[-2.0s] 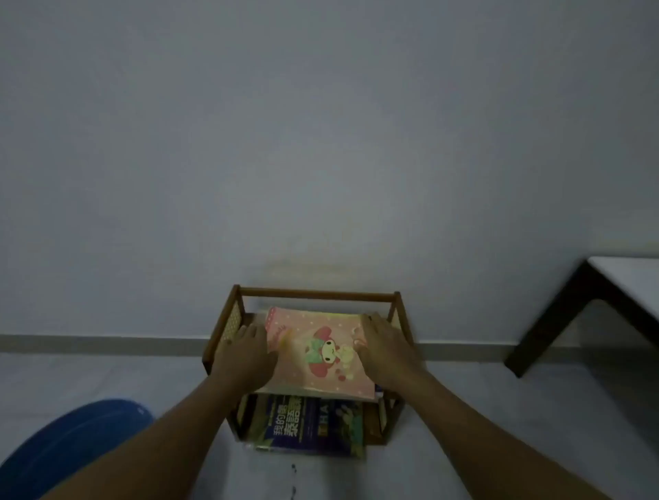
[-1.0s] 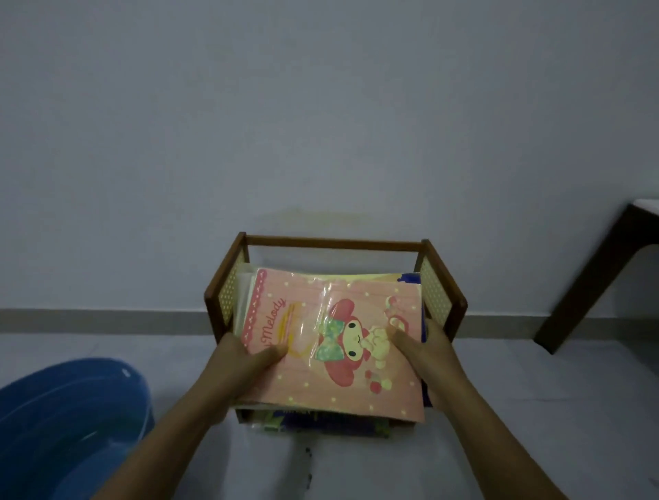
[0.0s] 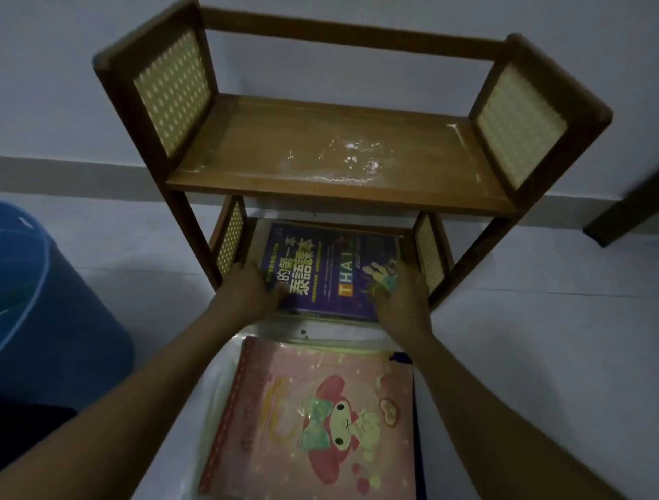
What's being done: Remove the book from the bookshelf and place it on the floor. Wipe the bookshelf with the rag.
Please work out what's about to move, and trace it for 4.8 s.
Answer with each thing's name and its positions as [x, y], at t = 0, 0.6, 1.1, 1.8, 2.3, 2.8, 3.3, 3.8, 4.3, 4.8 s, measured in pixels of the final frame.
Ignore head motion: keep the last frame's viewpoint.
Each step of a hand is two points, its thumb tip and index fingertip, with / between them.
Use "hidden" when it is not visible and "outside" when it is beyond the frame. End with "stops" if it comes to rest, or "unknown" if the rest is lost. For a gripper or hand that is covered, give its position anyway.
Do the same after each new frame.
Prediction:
purple Thai textbook in plastic sleeve: [324, 271] [329, 272] [303, 434] [176, 405] stops
dark blue rag: [29, 428] [29, 428] [29, 428] [90, 382] [153, 248] [407, 165] [263, 165] [378, 175] [435, 173] [284, 140]
left hand: [286, 287]/[264, 286] [270, 245]/[269, 260] [243, 390]/[226, 407] outside outside [208, 64]/[205, 43] [154, 50]/[165, 44] [158, 56]/[171, 33] [159, 49]/[168, 38] [158, 55]/[170, 35]
right hand: [376, 288]/[390, 271] [389, 263]/[397, 264] [358, 406]/[407, 394] outside outside [374, 151]/[382, 115] [172, 162]/[202, 118] [333, 162]/[365, 140] [431, 182]/[442, 146] [194, 149]/[209, 103]

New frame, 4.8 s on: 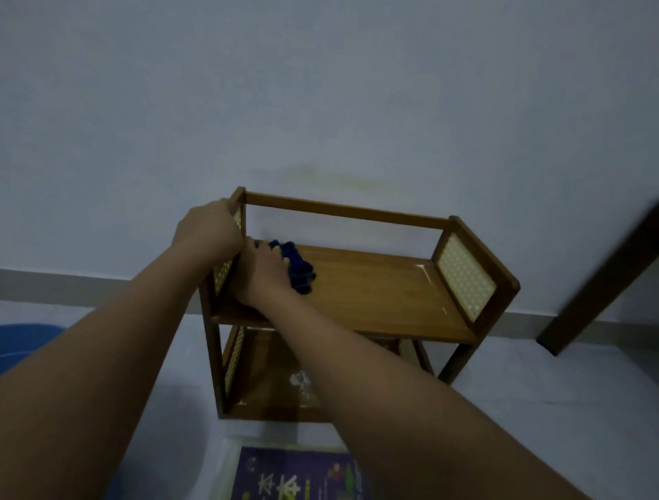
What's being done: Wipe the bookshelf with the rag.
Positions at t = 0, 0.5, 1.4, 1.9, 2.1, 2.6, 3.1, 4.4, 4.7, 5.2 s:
dark blue rag: [288, 266] [417, 304] [283, 306] [301, 299] [315, 293] [283, 207] [401, 225] [384, 379] [275, 398] [365, 403]
left hand: [221, 226]/[228, 212] [226, 223]/[231, 211] [224, 223]/[229, 206] [226, 223]/[230, 202] [221, 224]/[228, 199] [223, 221]/[227, 205] [239, 213]/[215, 206] [233, 367]/[232, 348] stops
right hand: [231, 284]/[244, 250] [408, 313]/[405, 294] [269, 311]/[272, 306] [262, 309]/[266, 292] [298, 303]/[300, 285] [277, 216]/[252, 180] [412, 248]/[406, 200] [350, 361]/[356, 356] [238, 411]/[235, 390] [359, 408]/[345, 400]

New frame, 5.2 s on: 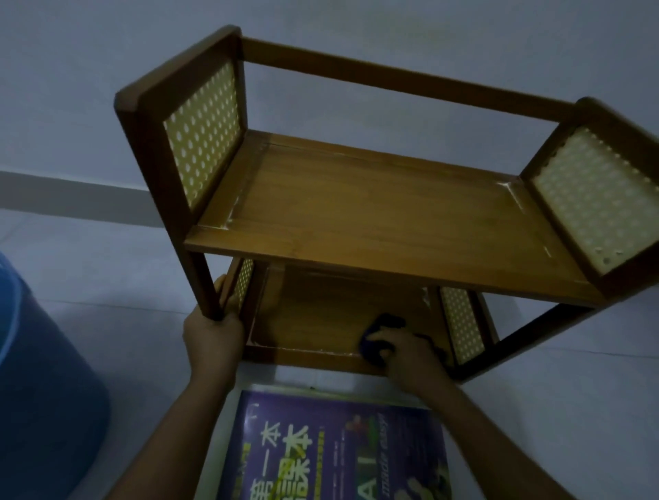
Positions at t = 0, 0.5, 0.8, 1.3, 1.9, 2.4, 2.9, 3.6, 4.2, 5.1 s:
dark blue rag: [389, 340] [303, 290] [287, 326] [375, 339] [414, 335] [373, 297] [287, 332] [413, 342] [289, 284] [408, 314]
left hand: [232, 302]/[226, 277] [228, 309]/[223, 282] [231, 307]/[224, 283] [230, 307]/[224, 282] [229, 309]/[224, 280] [227, 308]/[225, 278] [225, 308]/[222, 282] [228, 313]/[228, 282] stops
right hand: [384, 349]/[368, 339] [275, 291]/[281, 265] [268, 348]/[247, 321] [367, 350]/[356, 332] [423, 348]/[415, 321] [341, 287]/[354, 272] [248, 361]/[240, 353] [422, 356]/[406, 332] [284, 297]/[268, 286] [391, 322]/[401, 300]

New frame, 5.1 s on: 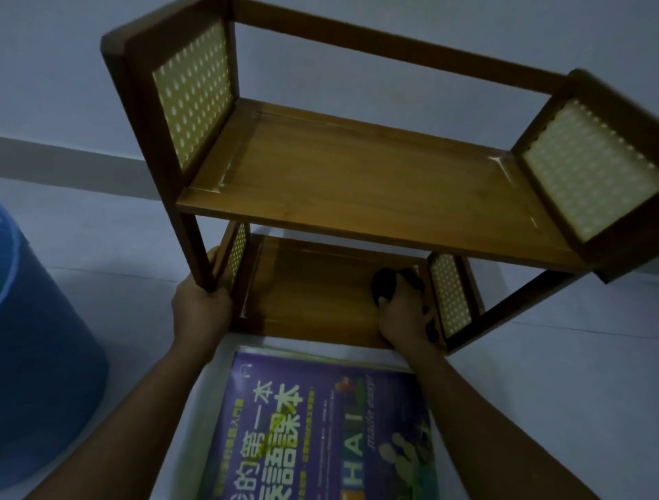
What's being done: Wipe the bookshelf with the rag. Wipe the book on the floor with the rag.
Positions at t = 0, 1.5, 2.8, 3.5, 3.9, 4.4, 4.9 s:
purple Thai textbook in plastic sleeve: [319, 433] [319, 433] [319, 433] [319, 433] [319, 433] [319, 433] [425, 490]
dark blue rag: [399, 289] [325, 408] [310, 390] outside [409, 448] [426, 457] [577, 440]
left hand: [221, 283]/[222, 251] [234, 450]/[223, 375] [243, 449]/[225, 380] [242, 447]/[229, 380] [291, 469]/[264, 388] outside/[327, 477] outside
right hand: [383, 296]/[394, 276] [295, 447]/[300, 396] [297, 411]/[294, 369] outside [424, 481]/[398, 430] [434, 475]/[411, 428] [584, 412]/[579, 373]

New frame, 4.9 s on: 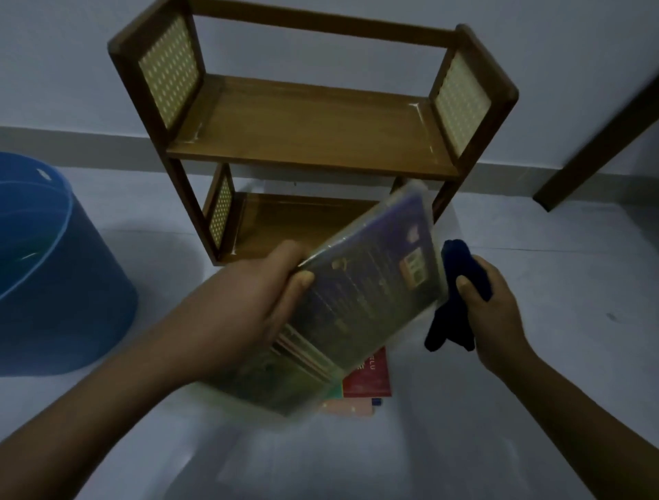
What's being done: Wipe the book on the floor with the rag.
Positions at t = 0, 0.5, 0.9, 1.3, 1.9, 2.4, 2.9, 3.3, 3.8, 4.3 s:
purple Thai textbook in plastic sleeve: [335, 309] [299, 354] [294, 355] [294, 355] [295, 355] [280, 292] [314, 277] [486, 293] [497, 352] [492, 349]
dark blue rag: [458, 296] [348, 299] [307, 284] [279, 375] [422, 383] [422, 383] [422, 383] [422, 383] [422, 383] [408, 342]
left hand: [319, 272]/[310, 283] [260, 318]/[263, 304] [254, 332]/[256, 294] [253, 337]/[255, 297] [257, 369]/[251, 314] [253, 331]/[257, 302] [269, 306]/[261, 288] [433, 306]/[433, 272] [476, 322]/[480, 318] [272, 373]/[256, 292]
right hand: [460, 276]/[464, 254] [355, 325]/[348, 295] [313, 307]/[300, 281] [296, 399]/[273, 380] [371, 446]/[341, 384] [352, 303]/[338, 284] [360, 312]/[360, 302] [551, 313]/[565, 285] [537, 346]/[534, 334] [407, 363]/[398, 332]

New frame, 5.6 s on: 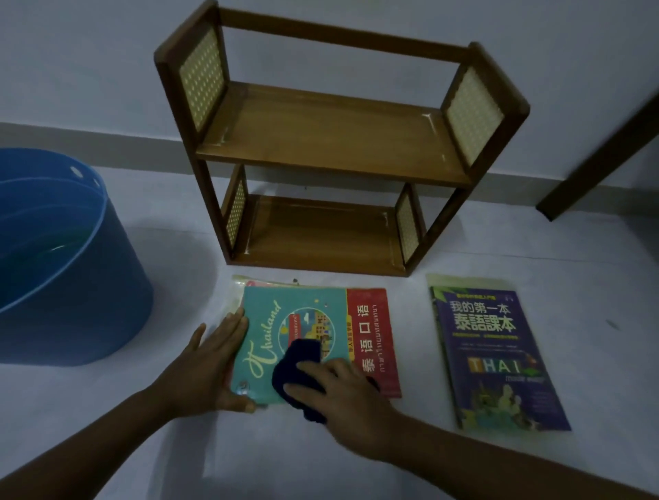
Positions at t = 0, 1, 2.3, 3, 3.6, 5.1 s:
teal and red Thailand book: [314, 340] [321, 323] [320, 352] [352, 257] [428, 290] [490, 345]
dark blue rag: [304, 377] [431, 305] [416, 360] [445, 389] [445, 389] [273, 383]
left hand: [257, 403]/[242, 314] [285, 306]/[289, 308] [273, 356]/[265, 310] [295, 291]/[283, 245] [371, 293]/[378, 272] [262, 394]/[246, 314]
right hand: [318, 409]/[291, 382] [432, 303]/[436, 272] [409, 390]/[415, 345] [440, 247]/[429, 232] [478, 285]/[483, 269] [284, 412]/[259, 392]

